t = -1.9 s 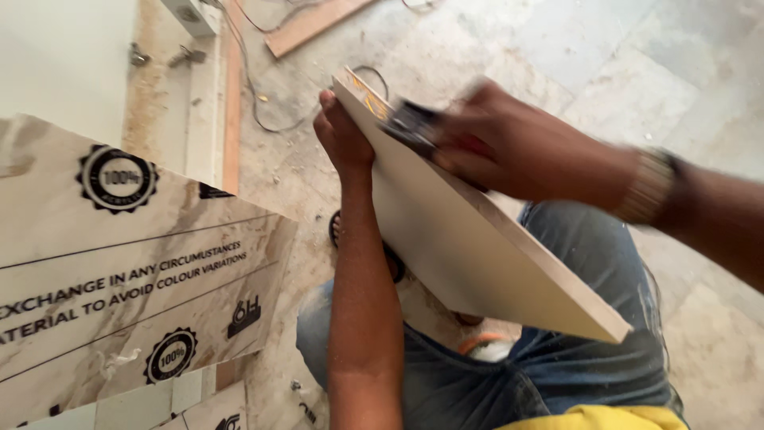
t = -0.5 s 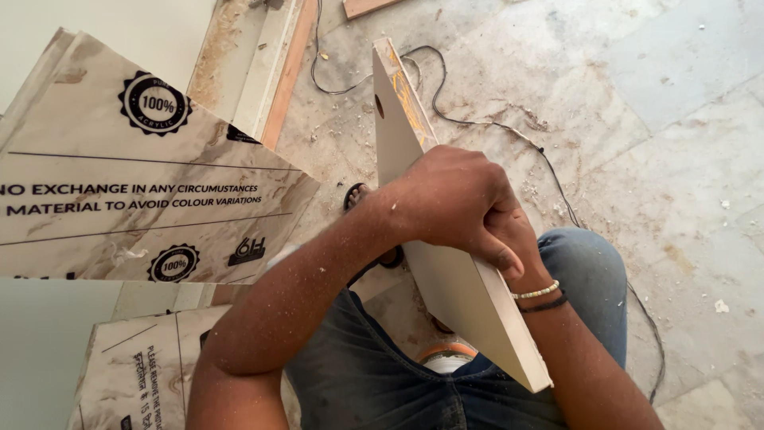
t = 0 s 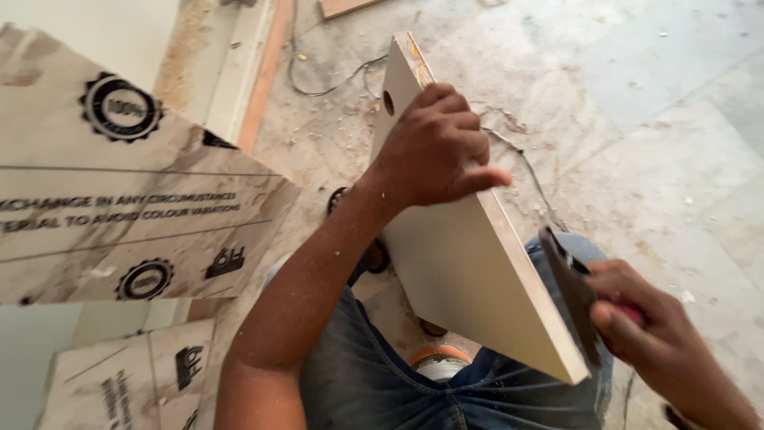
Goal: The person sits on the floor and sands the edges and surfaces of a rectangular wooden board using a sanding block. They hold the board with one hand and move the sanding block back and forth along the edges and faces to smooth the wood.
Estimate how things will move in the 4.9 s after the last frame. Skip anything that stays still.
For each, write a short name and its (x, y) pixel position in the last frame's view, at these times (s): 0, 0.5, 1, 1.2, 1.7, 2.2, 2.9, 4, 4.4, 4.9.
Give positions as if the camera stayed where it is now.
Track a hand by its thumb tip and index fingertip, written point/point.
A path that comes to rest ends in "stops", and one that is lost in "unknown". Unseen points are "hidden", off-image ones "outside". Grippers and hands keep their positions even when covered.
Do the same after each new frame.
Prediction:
rectangular laminated wooden board: (460, 245) (430, 244) (428, 232) (424, 232) (423, 235) (410, 232) (415, 233) (428, 243) (414, 236) (360, 247)
black and red hand plane (sanding tool): (579, 299) (513, 233) (501, 214) (488, 227) (543, 363) (527, 351) (525, 356) (408, 74) (509, 188) (450, 165)
left hand: (509, 191)/(460, 166) (463, 158)/(456, 153) (446, 133)/(468, 106) (371, 63)/(397, 38) (356, 32)/(382, 77) (354, 35)/(393, 77) (354, 38)/(383, 82) (346, 41)/(386, 74) (340, 97)/(327, 67) (367, 285)/(320, 226)
right hand: (589, 295)/(571, 280) (517, 278)/(515, 251) (499, 248)/(501, 222) (482, 255)/(479, 231) (531, 384)/(521, 347) (513, 388)/(504, 356) (505, 393)/(503, 357) (412, 79)/(419, 70) (518, 170)/(510, 175) (463, 153)/(454, 159)

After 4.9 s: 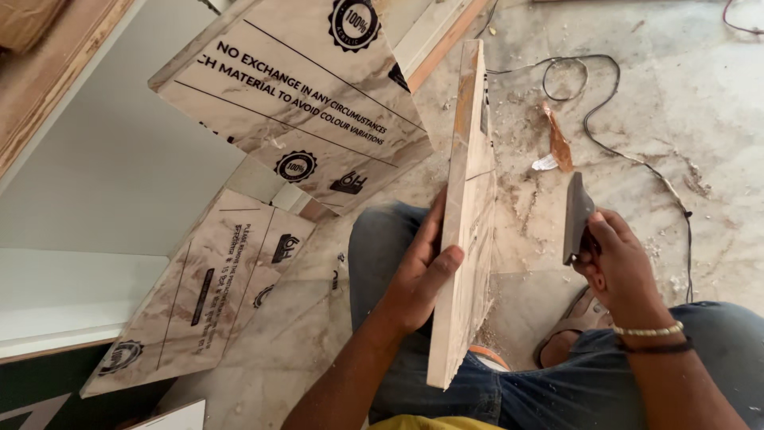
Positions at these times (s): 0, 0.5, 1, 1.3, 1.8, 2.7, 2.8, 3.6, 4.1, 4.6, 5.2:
rectangular laminated wooden board: (468, 221) (495, 231) (485, 255) (467, 263) (572, 303) (617, 259) (603, 267) (592, 305) (584, 306) (547, 304) (516, 255)
black and red hand plane (sanding tool): (577, 219) (619, 242) (609, 261) (664, 262) (746, 329) outside outside (694, 306) (652, 303) (721, 423) (653, 411)
left hand: (458, 249)/(445, 189) (494, 355)/(474, 252) (507, 326)/(469, 238) (470, 231)/(451, 208) (582, 280)/(597, 234) (680, 245)/(623, 211) (689, 259)/(623, 222) (672, 309)/(605, 254) (672, 304)/(608, 252) (604, 292)/(566, 237) (518, 87)/(508, 53)
right hand: (598, 215)/(585, 216) (639, 242)/(628, 239) (628, 260)/(618, 257) (681, 267)/(672, 257) outside outside outside (710, 343)/(697, 326) (668, 330)/(650, 314) outside/(711, 419) outside/(639, 415)

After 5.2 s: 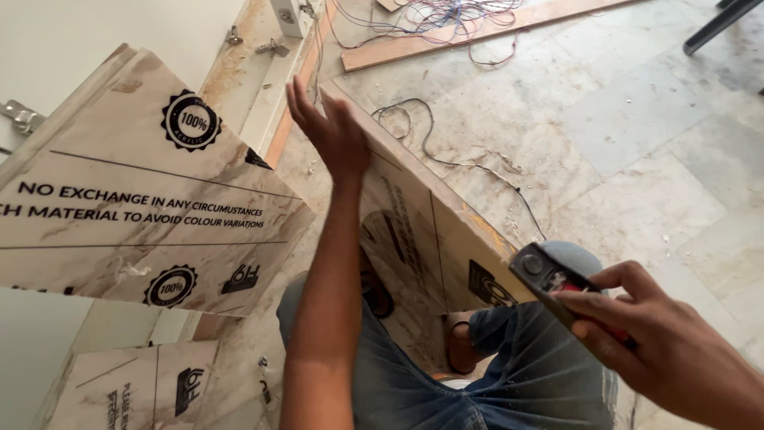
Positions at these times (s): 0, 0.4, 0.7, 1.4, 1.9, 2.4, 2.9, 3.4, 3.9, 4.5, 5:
black and red hand plane (sanding tool): (563, 290) (559, 291) (519, 254) (483, 237) (595, 325) (482, 216) (434, 165) (539, 258) (574, 292) (499, 224) (452, 175)
left hand: (345, 108)/(322, 86) (315, 106)/(350, 121) (311, 110)/(343, 127) (312, 111)/(346, 124) (318, 109)/(349, 119) (316, 108)/(348, 120) (315, 107)/(346, 116) stops
right hand: (575, 330)/(558, 300) (582, 336)/(571, 314) (524, 295)/(518, 277) (497, 276)/(494, 261) (591, 358)/(577, 332) (491, 247)/(487, 242) (442, 196)/(447, 194) (533, 291)/(528, 275) (575, 328)/(562, 301) (501, 257)/(500, 249) (458, 207)/(459, 198)

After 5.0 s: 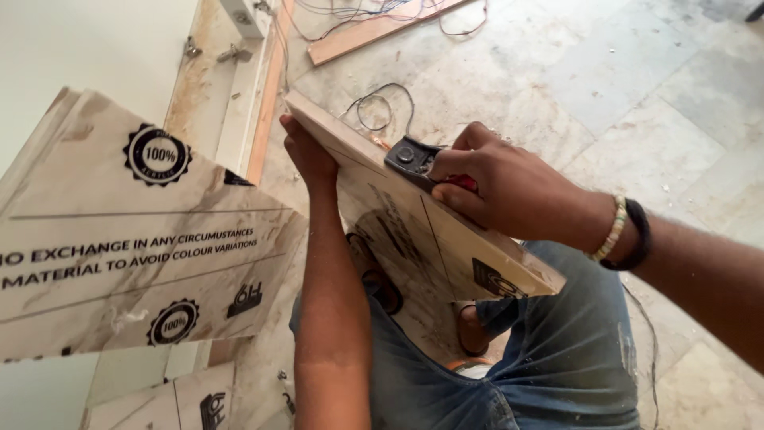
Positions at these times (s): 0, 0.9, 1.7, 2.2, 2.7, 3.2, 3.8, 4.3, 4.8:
rectangular laminated wooden board: (408, 227) (411, 233) (410, 232) (413, 234) stops
black and red hand plane (sanding tool): (432, 173) (503, 217) (595, 282) (476, 213) (406, 157) (572, 280) (600, 298) (423, 186) (429, 177)
right hand: (444, 206)/(444, 194) (513, 258)/(505, 239) (591, 320)/(570, 294) (495, 254)/(481, 233) (419, 190)/(431, 192) (578, 315)/(566, 291) (596, 333)/(581, 302) (442, 221)/(445, 211) (439, 217)/(445, 207)

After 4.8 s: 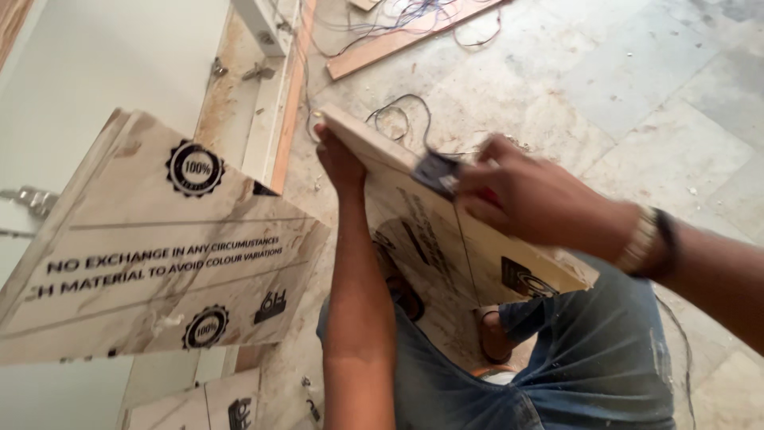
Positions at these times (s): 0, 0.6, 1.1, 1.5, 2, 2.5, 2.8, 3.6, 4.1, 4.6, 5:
black and red hand plane (sanding tool): (456, 183) (542, 238) (604, 292) (435, 178) (438, 177) (578, 268) (340, 113) (341, 116) (595, 273) (532, 241) (471, 187)
right hand: (466, 221)/(470, 212) (555, 273)/(549, 259) (605, 325)/(584, 295) (443, 213)/(442, 199) (450, 214)/(452, 205) (571, 300)/(562, 280) (349, 132)/(356, 125) (350, 138)/(360, 136) (604, 314)/(596, 294) (544, 281)/(523, 254) (491, 221)/(486, 213)

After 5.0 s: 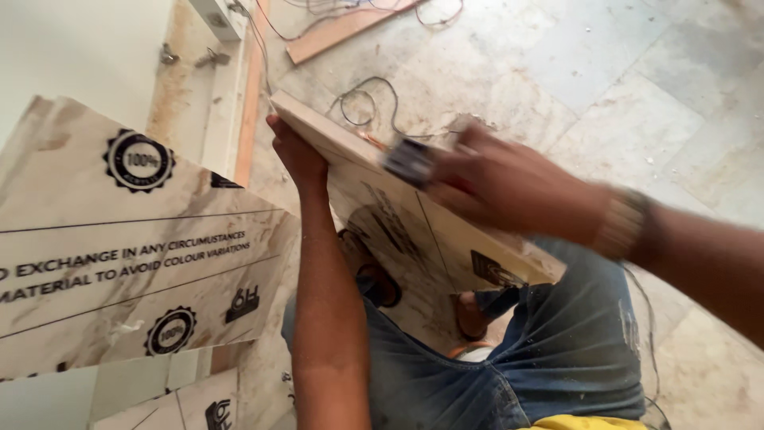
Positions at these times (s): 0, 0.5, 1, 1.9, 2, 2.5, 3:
rectangular laminated wooden board: (403, 229) (409, 236) (417, 233) (421, 220) (417, 219) (429, 215) (431, 207)
black and red hand plane (sanding tool): (427, 171) (562, 270) (372, 144) (397, 88) (452, 116) (472, 168) (462, 178)
left hand: (269, 119)/(307, 121) (276, 123)/(315, 130) (278, 119)/(321, 127) (286, 114)/(322, 130) (285, 114)/(317, 124) (282, 80)/(281, 91) (346, 106)/(294, 112)
right hand: (448, 205)/(445, 197) (564, 300)/(552, 279) (384, 171)/(392, 171) (399, 85)/(401, 82) (456, 110)/(451, 114) (477, 161)/(471, 162) (469, 173)/(460, 175)

